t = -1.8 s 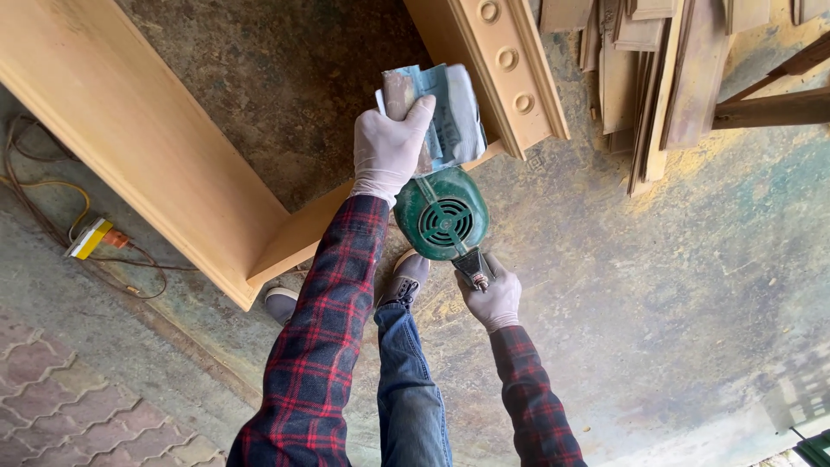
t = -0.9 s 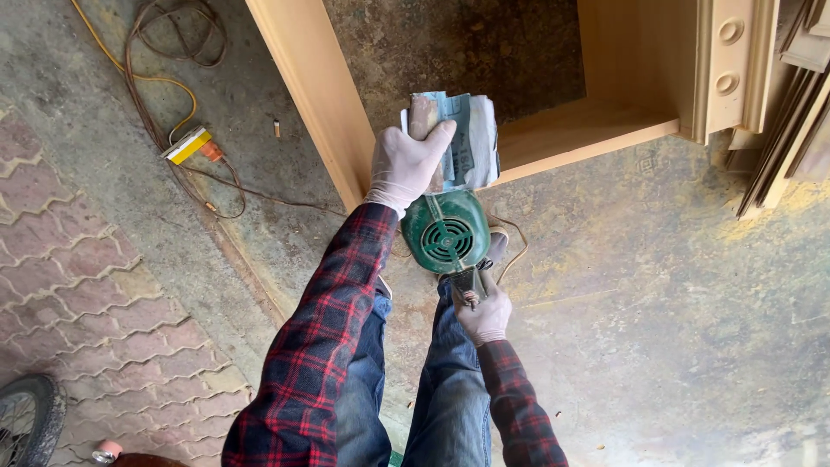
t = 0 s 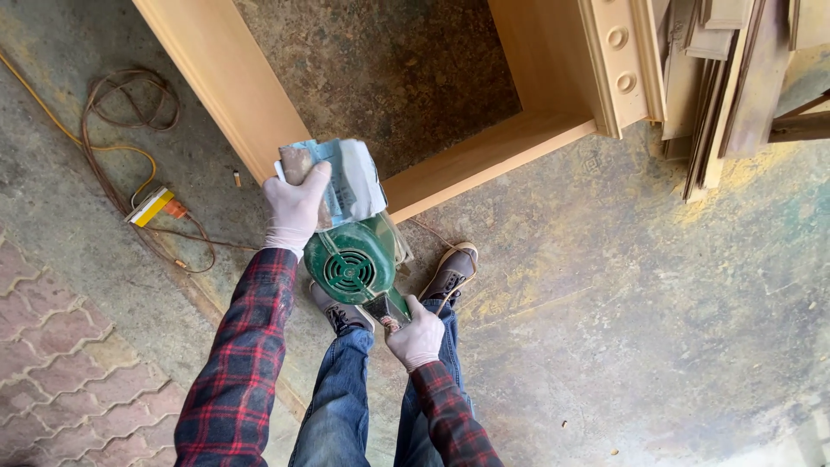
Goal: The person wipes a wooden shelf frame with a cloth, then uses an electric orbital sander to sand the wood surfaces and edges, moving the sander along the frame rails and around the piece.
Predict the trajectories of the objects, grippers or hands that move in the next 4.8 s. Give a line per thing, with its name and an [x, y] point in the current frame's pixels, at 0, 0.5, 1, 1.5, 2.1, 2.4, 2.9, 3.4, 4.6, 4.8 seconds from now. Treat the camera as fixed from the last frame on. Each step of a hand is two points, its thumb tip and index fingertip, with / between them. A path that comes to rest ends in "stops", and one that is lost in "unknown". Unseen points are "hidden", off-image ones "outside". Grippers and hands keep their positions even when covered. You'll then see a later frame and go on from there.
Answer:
left hand: [328, 165]/[321, 170] [430, 122]/[423, 135] [483, 45]/[464, 65] [597, 26]/[574, 54] [445, 107]/[441, 123] [367, 186]/[365, 190] [359, 235]/[359, 230] [405, 218]/[410, 223] [499, 109]/[491, 124] [549, 70]/[535, 90]
right hand: [390, 318]/[403, 303] [478, 285]/[491, 267] [511, 242]/[527, 230] [591, 223]/[604, 211] [580, 217]/[574, 201] [548, 209]/[534, 202] [533, 221]/[524, 208] [572, 211]/[563, 194] [562, 250]/[573, 239] [579, 231]/[596, 226]

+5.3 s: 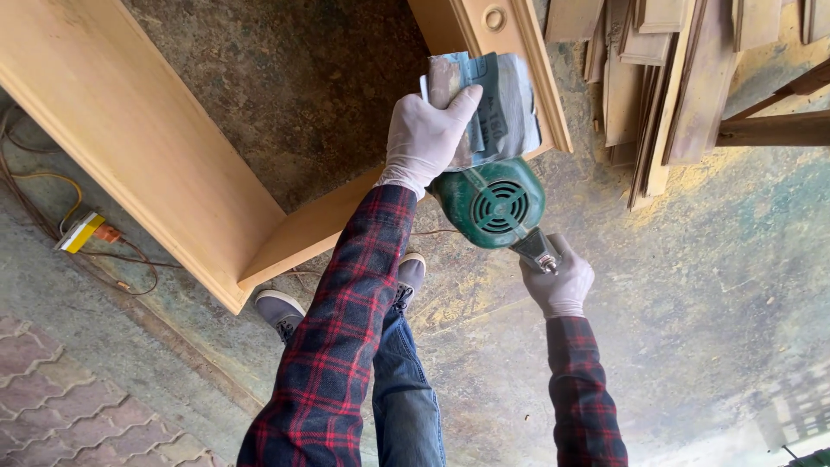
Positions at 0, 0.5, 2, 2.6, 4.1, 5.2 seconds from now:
left hand: [478, 90]/[463, 112] [362, 125]/[362, 146] [236, 241]/[229, 238] [309, 171]/[305, 177] [370, 126]/[366, 137] [222, 231]/[218, 232]
right hand: [523, 253]/[539, 244] [439, 276]/[456, 272] [304, 360]/[318, 350] [392, 314]/[403, 307] [441, 278]/[456, 271] [308, 353]/[320, 341]

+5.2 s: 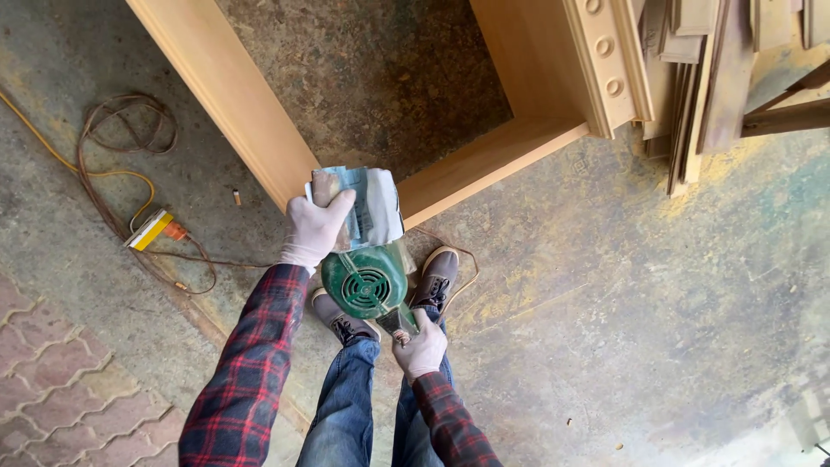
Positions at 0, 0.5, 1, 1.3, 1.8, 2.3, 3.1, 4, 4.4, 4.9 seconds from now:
left hand: [351, 193]/[341, 199] [383, 166]/[377, 179] [502, 80]/[491, 102] [561, 41]/[544, 71] [553, 49]/[536, 74] [457, 112]/[444, 128] [351, 188]/[344, 204] [453, 143]/[444, 156] [551, 81]/[528, 110] [520, 68]/[509, 98]
right hand: [398, 330]/[409, 317] [443, 307]/[457, 293] [535, 243]/[550, 237] [588, 210]/[602, 207] [579, 218]/[592, 215] [503, 261]/[516, 256] [408, 322]/[417, 311] [516, 277]/[522, 269] [592, 227]/[604, 221] [583, 215]/[594, 207]

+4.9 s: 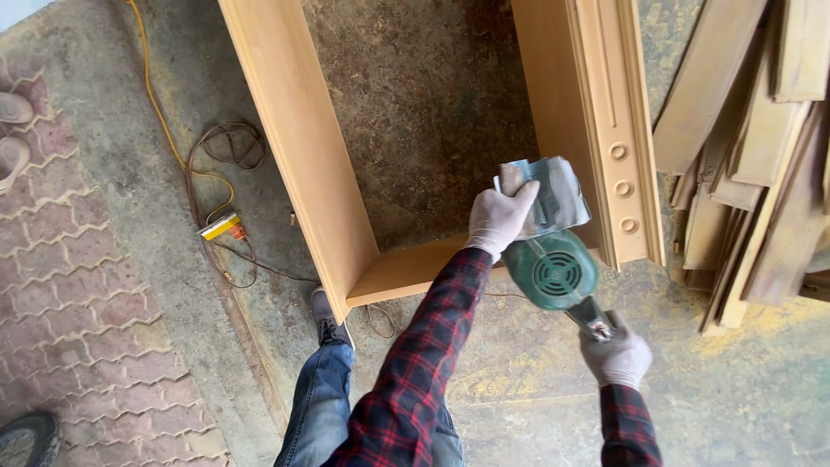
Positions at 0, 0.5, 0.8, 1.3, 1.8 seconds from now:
left hand: [536, 184]/[526, 203] [462, 210]/[456, 217] [421, 226]/[416, 234] [372, 239]/[368, 242] [427, 247]/[420, 253]
right hand: [583, 325]/[597, 320] [491, 350]/[502, 341] [446, 360]/[460, 351] [402, 366]/[420, 361] [479, 366]/[491, 360]

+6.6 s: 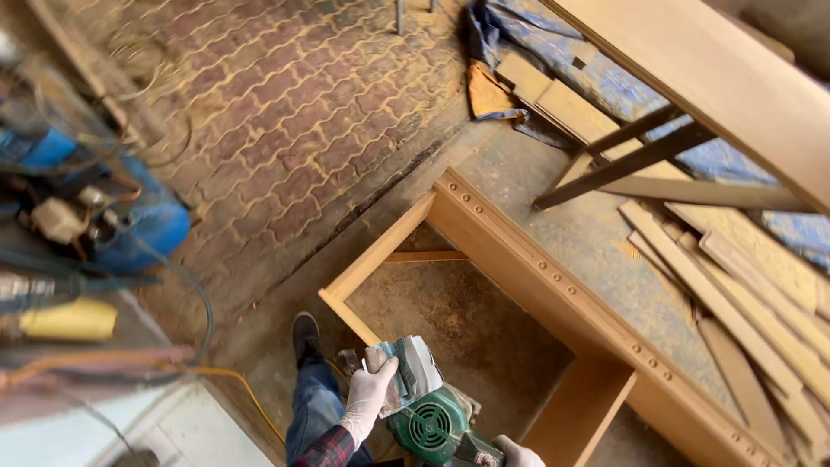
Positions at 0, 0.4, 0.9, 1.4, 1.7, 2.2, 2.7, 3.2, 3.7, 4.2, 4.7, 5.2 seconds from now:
left hand: [395, 361]/[394, 369] [355, 254]/[354, 264] [342, 211]/[337, 222] [356, 217]/[345, 227] [380, 195]/[378, 202] [412, 163]/[406, 172] [405, 157]/[398, 169] [367, 176]/[360, 188] [353, 198]/[345, 212] [322, 224]/[318, 237] [309, 242]/[301, 257] [312, 234]/[303, 246]
right hand: [481, 457]/[489, 446] [393, 349]/[407, 350] [376, 288]/[385, 291] [393, 283]/[401, 284] [417, 269]/[421, 270] [444, 246]/[448, 243] [439, 244]/[442, 242] [417, 252]/[421, 250] [396, 278]/[401, 276] [371, 300]/[378, 298] [354, 312]/[365, 310] [366, 309]/[368, 306]

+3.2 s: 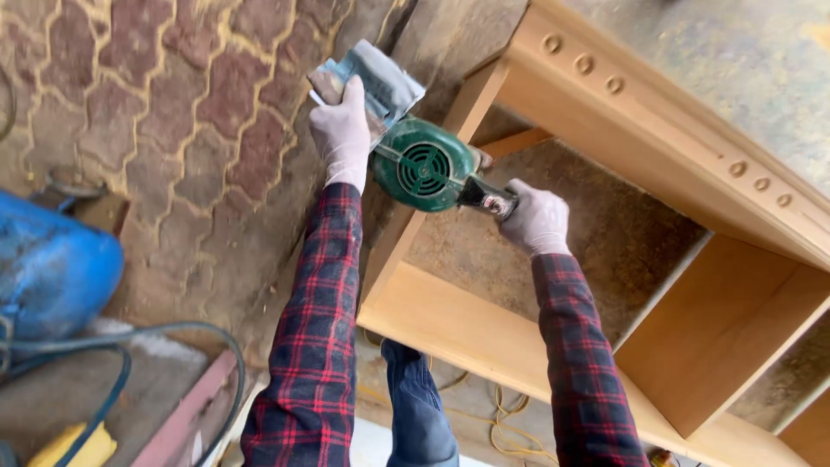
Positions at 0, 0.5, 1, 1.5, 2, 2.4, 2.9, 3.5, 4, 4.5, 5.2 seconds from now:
left hand: [357, 76]/[352, 99] [349, 143]/[343, 164] [313, 215]/[316, 227] [305, 242]/[305, 259] [304, 223]/[299, 237] [356, 140]/[345, 158] [383, 44]/[371, 73] outside [386, 30]/[373, 57] [349, 119]/[343, 137] [383, 23]/[374, 45]
right hand: [501, 210]/[507, 203] [474, 265]/[483, 260] [442, 309]/[452, 303] [422, 331]/[438, 323] [438, 318]/[440, 314] [475, 264]/[481, 261] [523, 188]/[526, 182] [556, 145]/[567, 131] [525, 181]/[529, 177] [489, 239]/[493, 237] [527, 171]/[536, 168]

